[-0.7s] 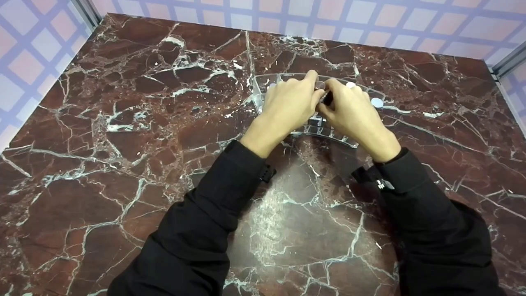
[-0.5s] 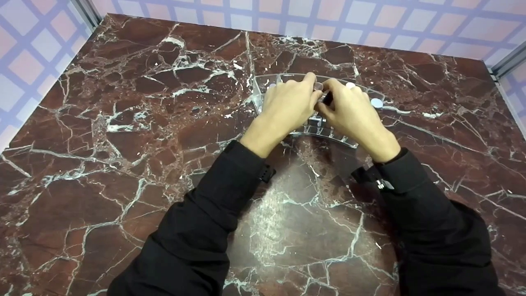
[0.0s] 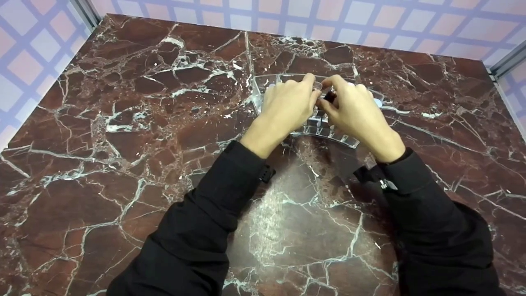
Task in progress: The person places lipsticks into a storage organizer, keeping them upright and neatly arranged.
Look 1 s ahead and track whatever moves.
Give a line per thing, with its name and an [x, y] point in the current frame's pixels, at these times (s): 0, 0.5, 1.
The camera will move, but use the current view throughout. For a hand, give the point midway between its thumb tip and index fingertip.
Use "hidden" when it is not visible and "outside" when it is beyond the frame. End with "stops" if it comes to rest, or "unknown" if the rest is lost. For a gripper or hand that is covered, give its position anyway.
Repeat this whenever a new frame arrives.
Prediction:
right hand: [319, 91] [323, 92] [331, 95]

